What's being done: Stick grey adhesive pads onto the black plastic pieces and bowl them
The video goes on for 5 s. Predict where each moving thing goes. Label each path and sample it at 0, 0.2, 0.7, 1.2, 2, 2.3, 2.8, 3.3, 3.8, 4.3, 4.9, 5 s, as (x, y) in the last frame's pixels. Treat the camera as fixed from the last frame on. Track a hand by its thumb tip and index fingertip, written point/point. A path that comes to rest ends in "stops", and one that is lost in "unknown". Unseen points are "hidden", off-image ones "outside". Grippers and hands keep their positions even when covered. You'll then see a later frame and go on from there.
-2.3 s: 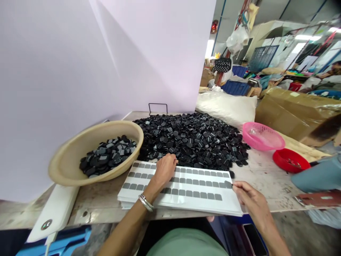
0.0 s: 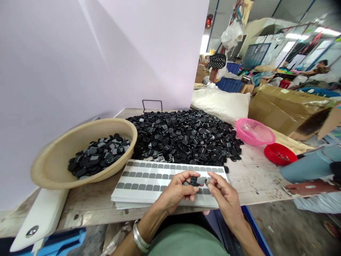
craft knife with taped handle: (208, 182) (204, 183) (203, 184) (202, 185) (221, 192) (219, 193) (225, 189) (220, 185) (216, 183) (202, 204) (205, 186) (204, 186)
grey adhesive pad: (214, 192) (214, 192) (214, 192) (214, 192) (214, 192) (213, 192) (218, 189) (214, 185) (210, 184) (195, 203) (197, 185) (196, 185)
left hand: (201, 189)/(200, 177) (201, 191)/(201, 179) (200, 192)/(201, 179) (201, 182)/(200, 182) (211, 183)/(214, 185) (211, 183)/(214, 185) (170, 145)/(171, 143) (148, 143)/(149, 141) (158, 152)/(162, 150) (197, 196)/(200, 178) (200, 197)/(201, 182) (200, 197)/(202, 182)
right hand: (210, 184)/(207, 174) (208, 185)/(202, 180) (207, 188)/(199, 182) (204, 190)/(196, 184) (224, 192)/(221, 195) (221, 192)/(221, 196) (224, 190)/(224, 192) (219, 186)/(218, 185) (216, 184)/(212, 180) (199, 199)/(192, 186) (208, 190)/(201, 183) (207, 190)/(200, 184)

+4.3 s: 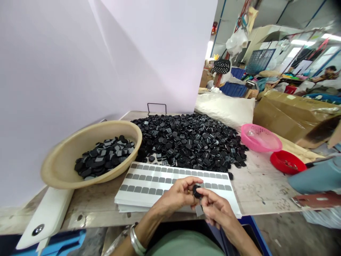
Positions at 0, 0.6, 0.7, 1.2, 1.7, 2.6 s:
craft knife with taped handle: (206, 211) (209, 192) (208, 192) (207, 194) (206, 194) (218, 199)
grey adhesive pad: (199, 210) (202, 191) (200, 191) (199, 191) (199, 190) hidden
left hand: (201, 202)/(204, 183) (204, 204)/(205, 188) (204, 203)/(206, 188) (205, 203)/(206, 188) (207, 194)/(205, 189) (209, 224)/(214, 199)
right hand: (203, 206)/(196, 191) (212, 196)/(205, 189) (211, 197)/(204, 190) (210, 197)/(203, 190) (210, 198)/(202, 191) (222, 199)/(217, 200)

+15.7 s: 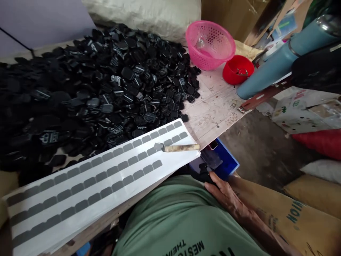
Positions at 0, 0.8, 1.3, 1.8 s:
right hand: (206, 183)/(203, 170) (195, 195)/(187, 190) (194, 195)/(184, 194) (220, 180)/(214, 173)

